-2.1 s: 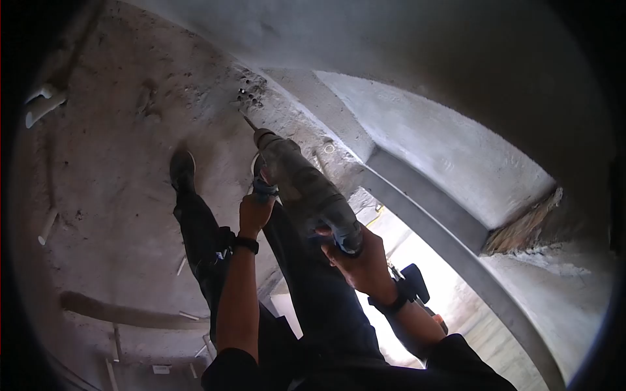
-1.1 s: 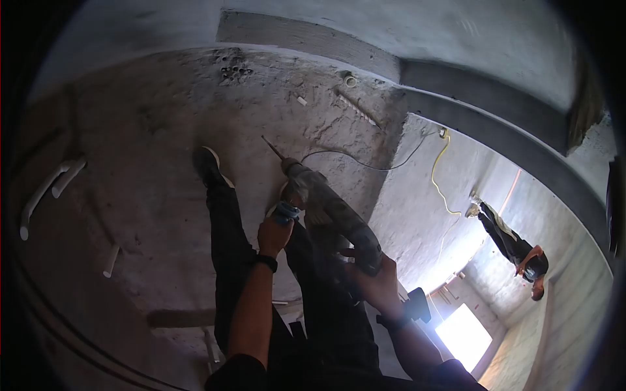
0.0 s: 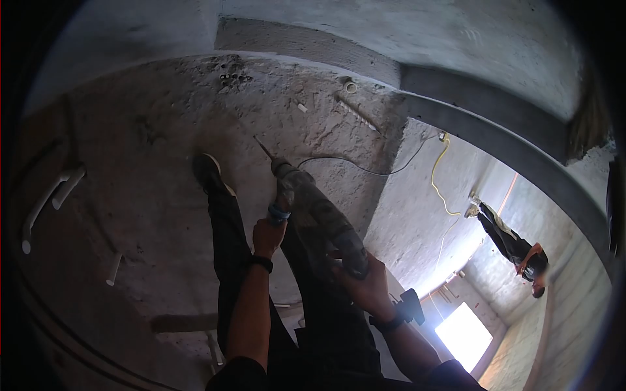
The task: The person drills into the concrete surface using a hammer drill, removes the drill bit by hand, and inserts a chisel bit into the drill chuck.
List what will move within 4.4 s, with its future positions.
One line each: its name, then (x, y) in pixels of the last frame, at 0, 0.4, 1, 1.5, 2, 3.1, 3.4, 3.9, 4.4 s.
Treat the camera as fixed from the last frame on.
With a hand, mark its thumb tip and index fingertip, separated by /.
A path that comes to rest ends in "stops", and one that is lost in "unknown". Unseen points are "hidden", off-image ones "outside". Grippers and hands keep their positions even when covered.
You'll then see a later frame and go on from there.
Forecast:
hammer drill: (318, 213) (315, 211) (303, 209) (300, 206) (298, 205) (297, 202) (293, 206) (301, 213) (307, 180)
left hand: (285, 220)/(277, 224) (284, 219)/(275, 224) (278, 214)/(270, 220) (278, 214)/(271, 221) (275, 210)/(269, 219) (277, 211)/(272, 218) (276, 212)/(271, 218) (280, 215)/(272, 222) (274, 168)/(267, 178)
right hand: (335, 268)/(339, 253) (332, 265)/(335, 249) (320, 254)/(326, 236) (315, 251)/(325, 234) (309, 246)/(320, 231) (298, 240)/(310, 229) (290, 250)/(302, 237) (310, 267)/(322, 246) (308, 238)/(324, 213)

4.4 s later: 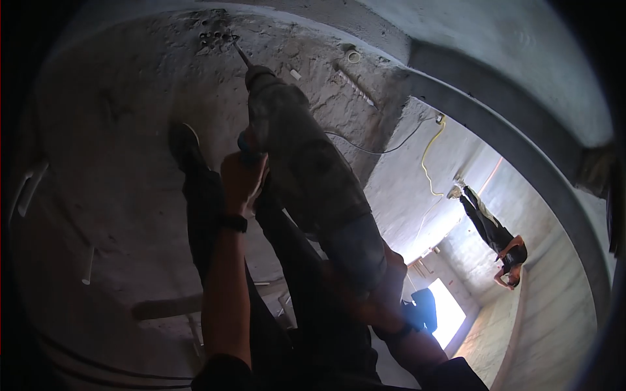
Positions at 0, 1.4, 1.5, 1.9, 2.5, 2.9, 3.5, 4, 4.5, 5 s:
hammer drill: (313, 176) (321, 155) (322, 156) (317, 147) (310, 89) (317, 80) (337, 66) (330, 63) (321, 61) (314, 52)
left hand: (266, 152)/(255, 164) (262, 135)/(251, 152) (265, 141)/(251, 158) (263, 140)/(251, 152) (257, 114)/(255, 127) (266, 116)/(264, 129) (289, 109)/(284, 119) (283, 106)/(280, 122) stops
right hand: (326, 268)/(345, 232) (332, 242)/(348, 211) (332, 242)/(348, 210) (320, 227)/(337, 199) (316, 140)/(334, 134) (308, 154)/(340, 121) (356, 106)/(360, 76) (364, 112)/(367, 78) (344, 104)/(355, 82) (308, 85)/(338, 68)

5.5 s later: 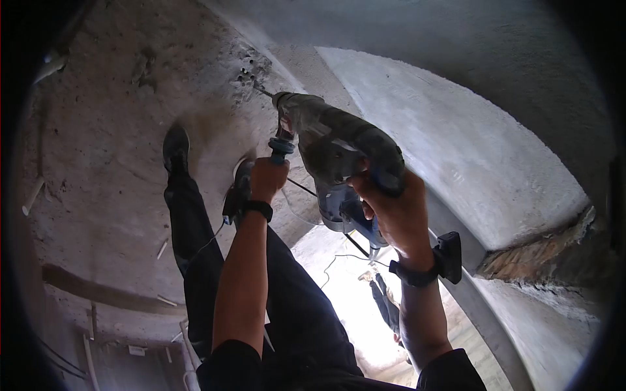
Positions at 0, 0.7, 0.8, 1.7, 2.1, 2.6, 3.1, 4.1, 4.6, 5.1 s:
hammer drill: (333, 152) (332, 147) (331, 147) (315, 141) (305, 136) (292, 143) (285, 146) (286, 147) (290, 149) (277, 159)
left hand: (284, 164)/(275, 171) (286, 165)/(276, 172) (284, 161)/(275, 168) (280, 164)/(271, 171) (275, 163)/(267, 168) (269, 164)/(267, 165) (267, 164)/(265, 159) (264, 165)/(260, 166) (265, 166)/(261, 168) (260, 169)/(259, 166)
right hand: (354, 179)/(359, 171) (354, 173)/(358, 172) (351, 172)/(354, 171) (326, 164)/(336, 155) (304, 167)/(320, 158) (283, 180)/(298, 167) (273, 189)/(289, 175) (275, 188)/(290, 176) (282, 193)/(298, 180) (263, 210)/(282, 196)

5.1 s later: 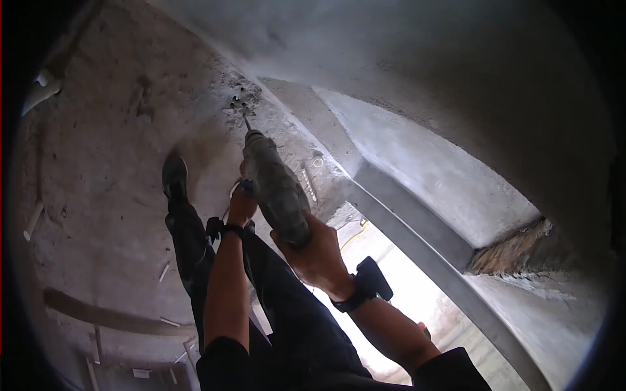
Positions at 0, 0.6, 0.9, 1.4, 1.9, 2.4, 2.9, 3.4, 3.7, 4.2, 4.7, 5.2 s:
hammer drill: (275, 186) (273, 187) (273, 187) (271, 190) (270, 190) (276, 187) (287, 187) stops
left hand: (257, 193)/(256, 190) (255, 197)/(252, 195) (255, 195)/(252, 193) (252, 196)/(250, 195) (250, 196)/(245, 197) (250, 191)/(247, 192) (255, 187)/(252, 188) (255, 188)/(252, 188) (254, 189)/(250, 194) stops
right hand: (274, 234)/(286, 221) (270, 233)/(283, 221) (269, 236)/(282, 222) (266, 238)/(278, 224) (264, 239)/(275, 223) (275, 229)/(285, 221) (289, 224)/(297, 217) (289, 227)/(297, 222) (291, 224)/(297, 221) (288, 229)/(295, 224) stops

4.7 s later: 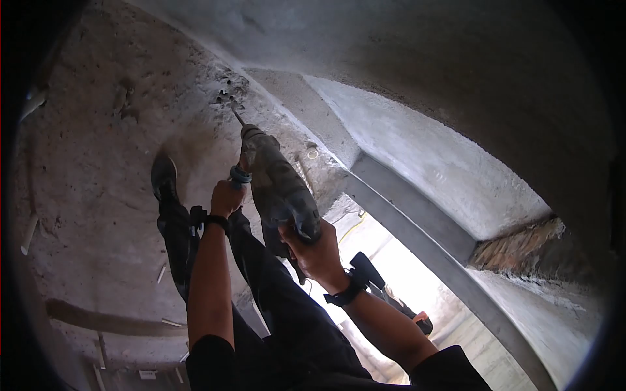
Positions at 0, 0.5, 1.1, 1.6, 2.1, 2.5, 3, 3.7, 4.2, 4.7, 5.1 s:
hammer drill: (279, 187) (277, 188) (282, 184) (283, 183) (284, 182) (284, 180) (281, 165) (312, 198) (316, 196) (317, 190) (318, 191)
left hand: (240, 184)/(236, 189) (242, 184)/(235, 192) (243, 181)/(239, 186) (244, 181)/(238, 185) (245, 182)/(241, 184) (244, 180)/(239, 183) (235, 166)/(226, 173) (276, 202)/(272, 209) (274, 197)/(269, 204) stops
right hand: (280, 229)/(286, 224) (277, 232)/(284, 227) (284, 224)/(288, 223) (284, 220)/(291, 222) (286, 220)/(293, 221) (285, 212)/(291, 217) (286, 183)/(290, 190) (329, 259)/(330, 248) (336, 248)/(337, 237) stops

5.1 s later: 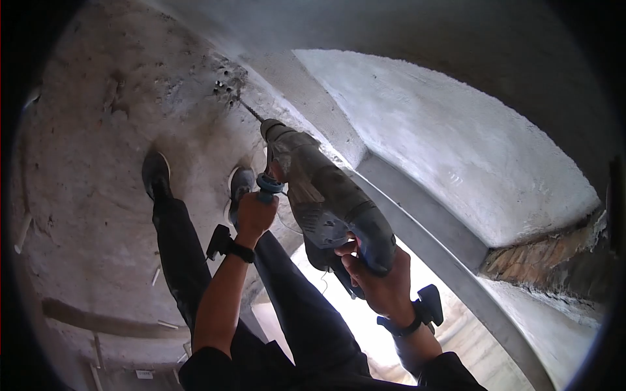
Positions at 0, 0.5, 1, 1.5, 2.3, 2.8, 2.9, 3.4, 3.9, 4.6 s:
hammer drill: (321, 193) (317, 194) (315, 173) (323, 175) (311, 184) (320, 202) (320, 212) (306, 255) (294, 261) (259, 255)
left hand: (273, 194)/(267, 202) (271, 191)/(265, 197) (266, 176)/(260, 184) (274, 181)/(266, 189) (267, 184)/(263, 195) (271, 202)/(264, 210) (273, 208)/(266, 215) (259, 241)/(249, 244) (266, 258)/(256, 259) (252, 255)/(248, 252)
right hand: (343, 259)/(345, 249) (333, 254)/(339, 248) (335, 216)/(337, 211) (347, 221)/(350, 206) (335, 248)/(336, 232) (345, 270)/(345, 251) (347, 277)/(350, 254) (326, 307)/(328, 292) (314, 288)/(312, 282) (258, 276)/(255, 274)

